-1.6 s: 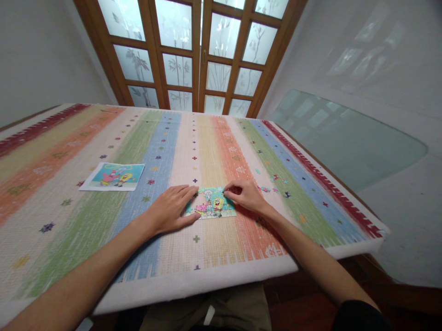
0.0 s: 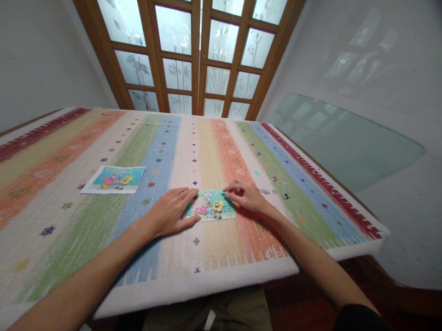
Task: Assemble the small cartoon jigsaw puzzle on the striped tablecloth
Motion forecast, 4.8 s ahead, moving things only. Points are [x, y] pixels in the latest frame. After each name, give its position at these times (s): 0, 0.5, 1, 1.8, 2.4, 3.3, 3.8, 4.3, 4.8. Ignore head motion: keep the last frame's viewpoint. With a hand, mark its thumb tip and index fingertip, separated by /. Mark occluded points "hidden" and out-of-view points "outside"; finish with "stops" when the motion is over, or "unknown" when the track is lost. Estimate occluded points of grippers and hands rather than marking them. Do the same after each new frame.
pale green puzzle piece: hidden hidden hidden hidden [254, 186] [230, 192] [206, 202] stops
left hand: [198, 216]/[200, 195] [197, 216]/[200, 194] [201, 216]/[203, 194] [190, 215]/[194, 198] [191, 209]/[195, 198] [191, 202]/[185, 207] [197, 212]/[184, 210] stops
right hand: [226, 196]/[223, 198] [222, 203]/[218, 198] [223, 217]/[215, 191] [221, 216]/[214, 193] [251, 191]/[248, 186] [230, 194]/[226, 194] [207, 204]/[206, 206] stops

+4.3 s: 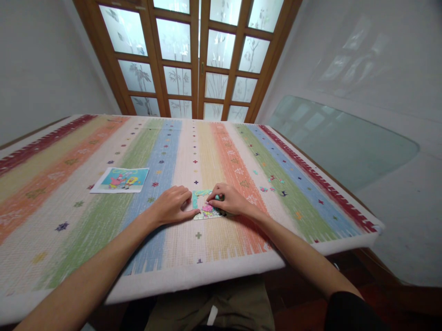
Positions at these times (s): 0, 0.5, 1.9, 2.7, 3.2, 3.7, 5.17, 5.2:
pink and blue puzzle piece: [263, 189] [263, 189] [246, 188] [207, 198] [202, 198] [200, 201] [204, 201] [204, 201]
right hand: [209, 202]/[207, 205] [209, 203]/[207, 205] [245, 190]/[244, 191] [214, 197]/[205, 200] [209, 199]/[199, 201] [205, 199]/[198, 205] [263, 168]/[256, 169] [264, 170]/[258, 170]

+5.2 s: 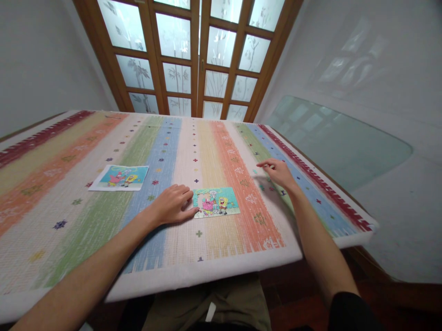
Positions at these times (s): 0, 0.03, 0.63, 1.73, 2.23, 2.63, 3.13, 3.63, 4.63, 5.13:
turquoise puzzle piece: hidden hidden [264, 186] [261, 188] [211, 197] [194, 197] [197, 200] hidden hidden hidden
left hand: [197, 209]/[186, 207] [197, 208]/[186, 207] [197, 208]/[186, 207] [197, 208]/[187, 207] [197, 208]/[187, 208] [197, 208]/[188, 208] [198, 208]/[189, 207] [198, 208]/[189, 207] [199, 208]/[199, 211] [199, 209]/[201, 210]
right hand: [263, 168]/[256, 168] [264, 169]/[258, 170] [262, 190]/[261, 188] [260, 188]/[261, 189] [214, 200]/[212, 198] [202, 199]/[197, 200] [200, 203]/[198, 204] [200, 204]/[200, 204] [253, 170]/[246, 169] [267, 179]/[267, 180]

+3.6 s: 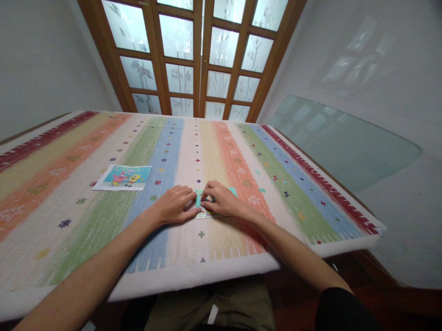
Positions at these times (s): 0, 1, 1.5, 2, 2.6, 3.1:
left hand: [200, 209]/[192, 207] [201, 209]/[201, 212] [201, 209]/[203, 210] [200, 209]/[206, 209] stops
right hand: [202, 204]/[202, 204] [255, 171]/[248, 169] [270, 179]/[270, 181] [274, 183]/[272, 182] [271, 183]/[271, 183] [266, 183]/[265, 183]

